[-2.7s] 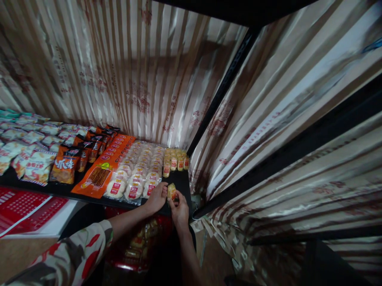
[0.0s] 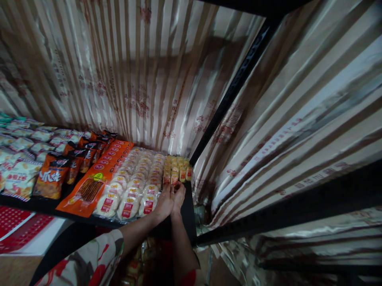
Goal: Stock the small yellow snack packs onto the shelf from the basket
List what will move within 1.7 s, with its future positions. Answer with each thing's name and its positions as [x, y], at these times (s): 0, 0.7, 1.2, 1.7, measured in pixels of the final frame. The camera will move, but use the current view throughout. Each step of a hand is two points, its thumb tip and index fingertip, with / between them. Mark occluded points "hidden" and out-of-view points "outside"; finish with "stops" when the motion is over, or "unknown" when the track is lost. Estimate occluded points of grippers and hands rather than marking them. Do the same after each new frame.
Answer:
left hand: [173, 190]/[172, 183] [172, 194]/[174, 186] [171, 207]/[177, 200] [163, 226]/[170, 219]
right hand: [174, 187]/[177, 183] [174, 190]/[177, 182] [172, 203]/[171, 195] [166, 221]/[163, 211]

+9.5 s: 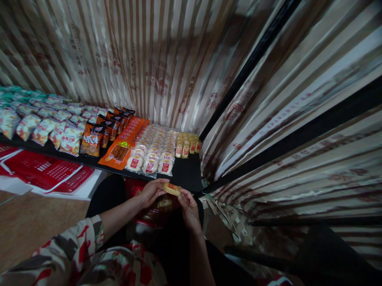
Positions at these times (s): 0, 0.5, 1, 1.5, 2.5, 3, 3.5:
small yellow snack pack: [172, 189] [173, 189] [176, 188] [182, 177] [189, 168] [194, 160] [196, 153]
left hand: [165, 188]/[168, 181] [168, 191]/[169, 184] [175, 196]/[176, 188] [180, 185]/[179, 179] [184, 173]/[187, 171] [190, 165]/[194, 163] [192, 162]/[194, 158]
right hand: [180, 197]/[180, 191] [182, 193]/[181, 188] [184, 185]/[185, 180] [183, 182]/[185, 178] [185, 173]/[189, 169] [191, 164]/[195, 160] [193, 158]/[196, 154]

